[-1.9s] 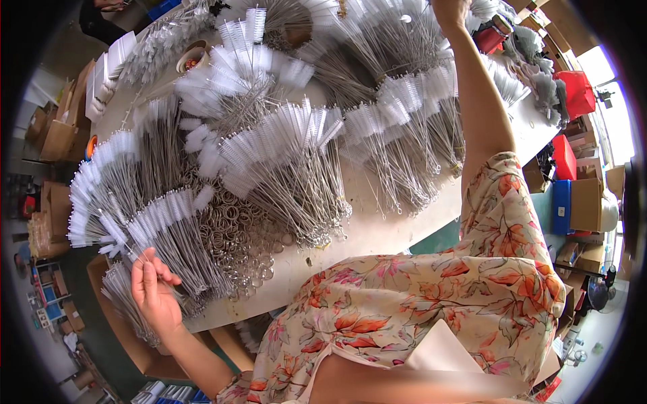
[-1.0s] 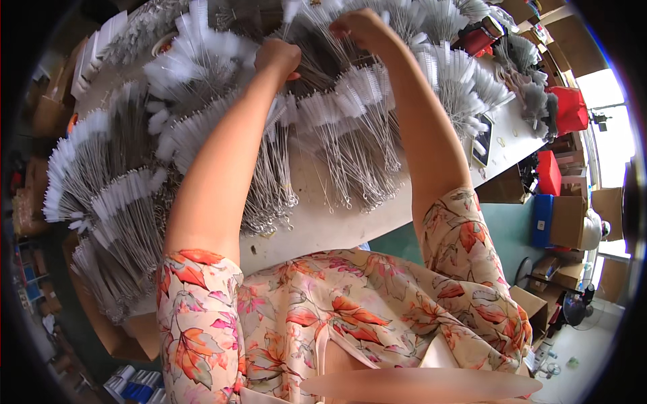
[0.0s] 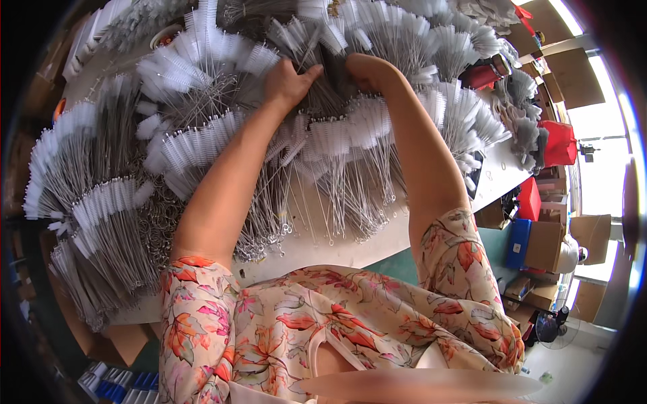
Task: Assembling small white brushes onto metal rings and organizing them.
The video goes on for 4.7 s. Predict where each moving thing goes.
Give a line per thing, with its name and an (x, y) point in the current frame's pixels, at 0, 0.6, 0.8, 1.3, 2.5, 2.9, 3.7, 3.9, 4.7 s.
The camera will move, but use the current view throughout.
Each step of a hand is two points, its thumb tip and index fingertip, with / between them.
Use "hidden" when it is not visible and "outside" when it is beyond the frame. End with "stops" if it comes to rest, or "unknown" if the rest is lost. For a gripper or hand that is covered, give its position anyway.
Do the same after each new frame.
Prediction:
bunch of white wire brushes: (303, 53) (320, 36) (327, 30) (312, 18) (228, 213) (292, 304) (277, 313) (292, 323) (225, 317)
metal ring: hidden hidden hidden hidden hidden hidden (270, 314) (284, 324) (199, 295)
left hand: (322, 68)/(297, 65) (327, 48)/(314, 58) (328, 50)/(313, 54) (320, 25)/(293, 43) (239, 227)/(236, 214) (285, 284)/(279, 286) (272, 315)/(264, 307) (278, 324)/(275, 322) (184, 300)/(191, 288)
right hand: (346, 67)/(343, 76) (339, 61)/(344, 66) (335, 69)/(343, 75) (360, 13)/(356, 10) (241, 239)/(206, 225) (296, 240)/(275, 246) (274, 313)/(278, 312) (287, 319)/(293, 321) (214, 319)/(211, 312)

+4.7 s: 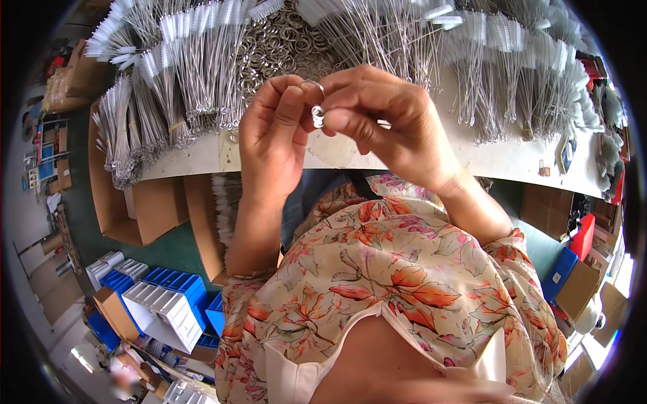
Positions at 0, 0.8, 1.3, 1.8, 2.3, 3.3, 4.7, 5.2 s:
bunch of white wire brushes: (349, 121) (429, 119) (338, 120) (316, 117) (320, 113) (319, 117) (401, 136) (401, 136)
metal ring: (313, 92) (322, 138) (311, 124) (312, 119) (315, 115) (313, 114) (329, 153) (329, 153)
left hand: (288, 91)/(304, 83) (311, 144)/(320, 117) (312, 134)/(292, 98) (309, 126)/(296, 95) (314, 123)/(298, 88) (314, 123)/(297, 86) unknown
right hand: (331, 119)/(327, 110) (360, 172)/(346, 158) (349, 123)/(338, 123) (329, 115)/(325, 115) (334, 114)/(329, 120) (337, 113)/(333, 112) unknown

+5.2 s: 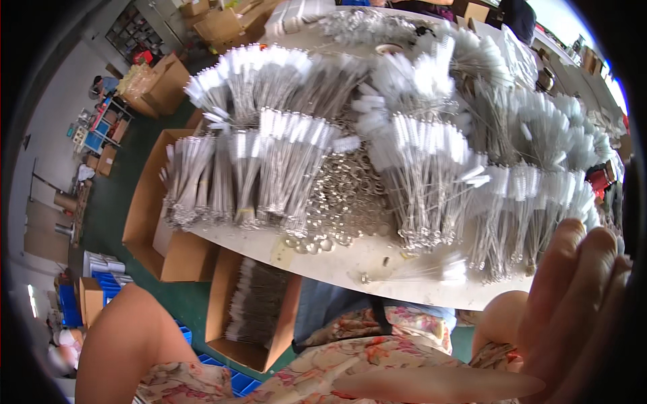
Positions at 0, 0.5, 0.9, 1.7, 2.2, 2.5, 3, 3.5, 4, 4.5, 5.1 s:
bunch of white wire brushes: hidden hidden hidden (528, 155) (520, 197) (525, 188) (569, 209) (584, 202) (531, 178) (421, 270) (418, 272)
thin white wire brushes: hidden hidden hidden hidden (300, 96) (336, 149) (315, 169) (332, 173) (426, 157) (421, 270) hidden
right hand: (579, 346)/(584, 339) (528, 247)/(527, 227) (482, 212)/(482, 215) (523, 148)/(510, 152) (509, 204)/(513, 208) (515, 198)/(514, 198) (564, 216)/(566, 216) (580, 211)/(579, 212) (519, 196)/(507, 182) (471, 216)/(457, 211) (411, 266)/(403, 274)

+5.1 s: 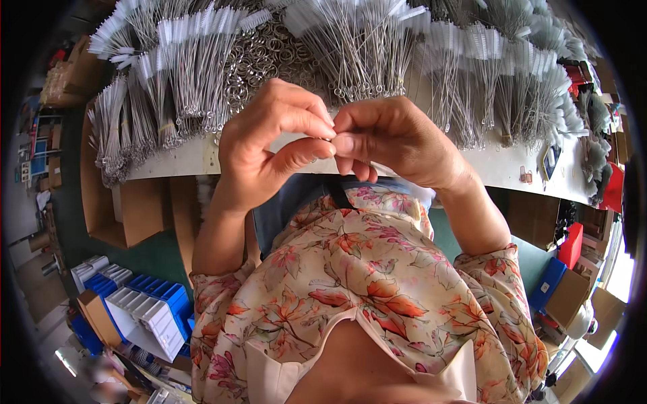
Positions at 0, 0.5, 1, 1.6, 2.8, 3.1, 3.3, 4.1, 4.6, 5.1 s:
bunch of white wire brushes: hidden (370, 139) (277, 129) (227, 48) (219, 82) (182, 119) (168, 141) (203, 205) hidden hidden
metal ring: hidden (305, 146) (272, 114) (206, 26) (175, 47) (131, 85) (110, 118) hidden hidden hidden
bunch of white wire brushes: (349, 146) (453, 173) (294, 146) (209, 28) (199, 77) (163, 126) (156, 150) (202, 206) hidden hidden
left hand: (335, 159)/(324, 131) (302, 152)/(293, 154) (254, 123)/(266, 109) (196, 47)/(178, 4) (159, 57)/(183, 49) (114, 99)/(139, 81) (95, 133)/(109, 110) (235, 181)/(235, 179) (134, 203)/(135, 197) (180, 2)/(171, 6)
right hand: (335, 140)/(331, 155) (413, 165)/(409, 160) (298, 149)/(295, 144) (217, 15)/(208, 28) (200, 50)/(199, 51) (168, 108)/(166, 98) (159, 130)/(156, 116) (271, 154)/(268, 150) (281, 131)/(276, 126) (436, 1)/outside

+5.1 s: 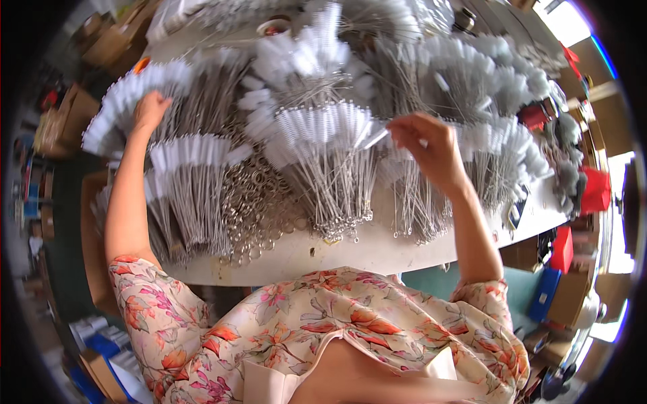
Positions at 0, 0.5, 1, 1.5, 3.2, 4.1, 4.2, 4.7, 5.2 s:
bunch of white wire brushes: (382, 134) (384, 62) (414, 33) (448, 89) (284, 248) (389, 249) (424, 230) (296, 194) (289, 183)
left hand: (168, 100)/(160, 102) (153, 99)/(150, 100) (207, 99)/(203, 99) (199, 85)/(197, 88) (286, 233)/(284, 232) (293, 238)/(290, 223) (261, 188)/(261, 179) (239, 169)/(236, 164) (234, 167)/(241, 166)
right hand: (397, 132)/(393, 124) (387, 77)/(387, 75) (415, 32)/(415, 38) (452, 99)/(456, 96) (289, 180)/(278, 186) (343, 266)/(344, 269) (363, 247)/(365, 247) (299, 210)/(293, 206) (293, 203)/(287, 195)

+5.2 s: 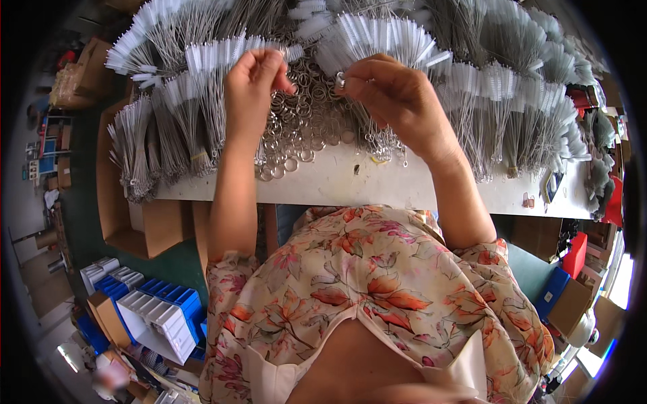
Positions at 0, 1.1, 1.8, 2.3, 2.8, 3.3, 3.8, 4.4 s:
bunch of white wire brushes: (344, 81) (336, 108) (331, 100) (309, 113) (365, 170) (370, 175) stops
metal ring: (282, 54) (331, 88) (310, 111) (305, 114) (304, 185) (310, 186) stops
few white wire brushes: hidden hidden hidden hidden hidden (415, 64) (449, 16) (469, 88)
left hand: (281, 59)/(288, 62) (325, 86)/(332, 82) (302, 123)/(298, 80) (291, 114)/(294, 79) (243, 82)/(227, 84) (221, 47)/(215, 48) (166, 118)/(161, 123) (142, 124)/(140, 129)
right hand: (354, 89)/(345, 84) (348, 114)/(342, 103) (350, 102)/(335, 106) (328, 116)/(319, 113) (325, 195)/(315, 184) (413, 69)/(418, 75) (441, 27)/(435, 34) (471, 103)/(474, 103)

